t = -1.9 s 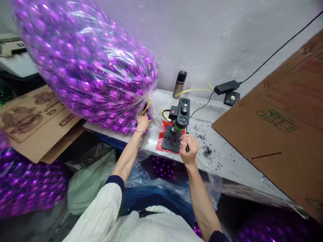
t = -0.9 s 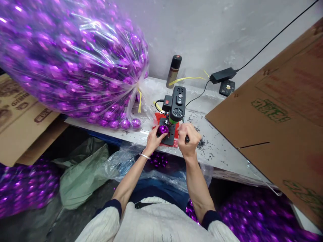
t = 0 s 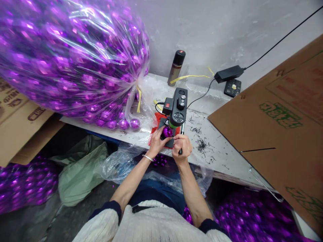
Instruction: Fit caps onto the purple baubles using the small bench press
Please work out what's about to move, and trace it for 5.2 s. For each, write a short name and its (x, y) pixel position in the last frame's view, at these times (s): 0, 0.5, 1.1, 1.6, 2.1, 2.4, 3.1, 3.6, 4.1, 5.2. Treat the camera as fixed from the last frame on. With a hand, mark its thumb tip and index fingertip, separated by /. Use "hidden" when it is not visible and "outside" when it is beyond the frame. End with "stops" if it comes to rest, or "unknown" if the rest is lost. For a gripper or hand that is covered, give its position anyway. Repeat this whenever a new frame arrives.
black press lever handle: (181, 151) (180, 150) (187, 145) (183, 148) (183, 149) (184, 148) (185, 147) (185, 147) (185, 148) (181, 150)
purple bauble: (168, 132) (168, 132) (166, 155) hidden hidden hidden hidden hidden hidden hidden
purple bauble: hidden hidden hidden hidden hidden (145, 121) (159, 131) (164, 130) (168, 132) (168, 132)
left hand: (170, 136)/(166, 126) (171, 136)/(166, 126) (169, 164)/(169, 151) (145, 96)/(143, 94) (147, 104)/(141, 97) (143, 119)/(146, 119) (161, 130)/(159, 127) (167, 134)/(163, 126) (171, 137)/(167, 126) (171, 137)/(166, 127)
right hand: (178, 141)/(172, 143) (178, 142)/(173, 145) (184, 133)/(177, 140) (180, 138)/(174, 143) (180, 138)/(174, 143) (181, 137)/(175, 142) (182, 136)/(175, 142) (181, 138)/(175, 141) (181, 137)/(175, 141) (177, 143)/(172, 145)

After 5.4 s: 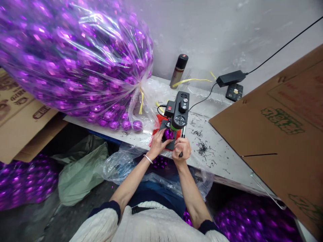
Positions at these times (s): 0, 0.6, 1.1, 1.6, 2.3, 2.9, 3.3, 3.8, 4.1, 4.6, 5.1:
black press lever handle: (181, 153) (188, 148) (184, 151) (183, 150) (183, 151) (187, 150) (186, 150) (186, 152) (182, 153) (182, 153) (177, 152)
purple bauble: (169, 134) (166, 150) hidden hidden hidden hidden hidden hidden hidden hidden hidden
purple bauble: (137, 126) (137, 126) hidden hidden (144, 113) (159, 134) (166, 132) (170, 134) stops
left hand: (172, 139)/(168, 129) (169, 159)/(167, 145) (140, 117)/(140, 119) (138, 122)/(139, 118) (148, 114)/(143, 109) (160, 132)/(157, 126) (170, 136)/(165, 126) (172, 140)/(168, 128) stops
right hand: (179, 145)/(174, 147) (186, 137)/(178, 143) (182, 140)/(175, 146) (182, 141)/(175, 146) (182, 141)/(176, 147) (184, 138)/(178, 144) (184, 140)/(177, 144) (182, 142)/(176, 145) (180, 144)/(174, 146) (180, 145)/(174, 147) (177, 146)/(172, 149)

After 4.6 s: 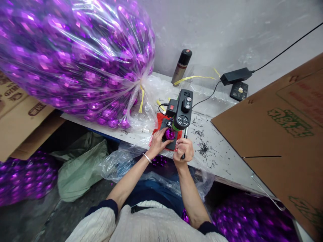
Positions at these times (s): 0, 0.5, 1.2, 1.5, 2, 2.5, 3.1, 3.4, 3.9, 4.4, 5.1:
purple bauble: hidden hidden hidden hidden (135, 110) (144, 118) (152, 135) (162, 134) (168, 133) stops
left hand: (173, 140)/(169, 128) (172, 139)/(169, 128) (157, 164)/(151, 148) (113, 114)/(99, 115) (123, 117)/(125, 116) (146, 122)/(146, 115) (149, 132)/(152, 125) (166, 136)/(159, 127) (172, 138)/(167, 128) stops

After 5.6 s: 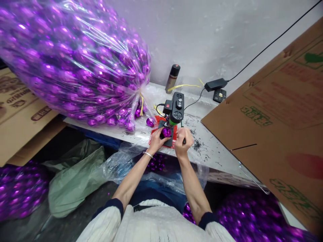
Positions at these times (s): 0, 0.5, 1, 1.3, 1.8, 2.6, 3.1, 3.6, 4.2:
black press lever handle: (184, 141) (183, 141) (182, 141) (185, 139) (185, 140) (184, 141) (180, 145) (179, 146) (183, 143)
purple bauble: (150, 122) (150, 122) (153, 120) (150, 128) (160, 132) (167, 132) (168, 133) (167, 133) (163, 148)
left hand: (169, 137)/(165, 127) (150, 132)/(148, 126) (154, 123)/(153, 118) (149, 125)/(151, 124) (164, 133)/(159, 127) (169, 138)/(165, 127) (169, 138)/(166, 128) (169, 138)/(166, 128) (165, 167)/(164, 150)
right hand: (182, 132)/(176, 137) (180, 132)/(175, 138) (179, 133)/(174, 138) (182, 129)/(176, 136) (182, 130)/(176, 134) (180, 133)/(175, 136) (177, 138)/(173, 140) (177, 139)/(173, 142) (180, 133)/(175, 139)

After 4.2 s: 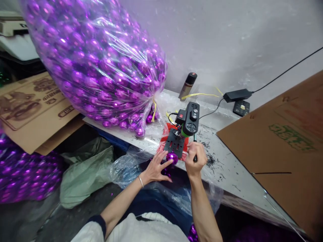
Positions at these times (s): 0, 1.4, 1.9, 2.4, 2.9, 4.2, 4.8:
purple bauble: hidden (160, 135) (173, 143) (176, 141) (177, 141) hidden hidden
left hand: (171, 179)/(173, 160) (158, 132)/(159, 129) (175, 148)/(172, 139) (179, 147)/(177, 136) (179, 147)/(176, 136) (155, 119)/(156, 113) (168, 138)/(163, 129)

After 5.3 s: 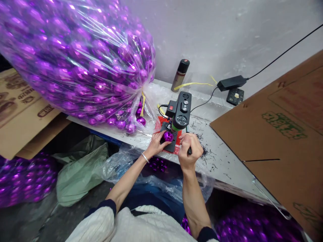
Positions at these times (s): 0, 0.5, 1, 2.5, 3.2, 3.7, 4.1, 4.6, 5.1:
black press lever handle: (189, 151) (181, 155) (180, 154) (187, 151) (186, 152) (190, 150) (189, 151) (188, 153) (186, 154)
purple bauble: (141, 122) (141, 122) (141, 122) (151, 131) (160, 141) (164, 134) (166, 133) (169, 136) (169, 136)
left hand: (170, 143)/(167, 131) (171, 141)/(168, 130) (171, 141)/(168, 131) (153, 132)/(150, 123) (164, 143)/(159, 135) (166, 136)/(161, 129) (168, 137)/(164, 129) (170, 143)/(168, 132) (170, 142)/(168, 131)
right hand: (185, 138)/(178, 143) (179, 145)/(174, 148) (178, 146)/(173, 149) (184, 139)/(178, 145) (184, 140)/(177, 145) (185, 138)/(179, 143) (185, 139)/(178, 143) (184, 140)/(178, 144) (182, 142)/(176, 147)

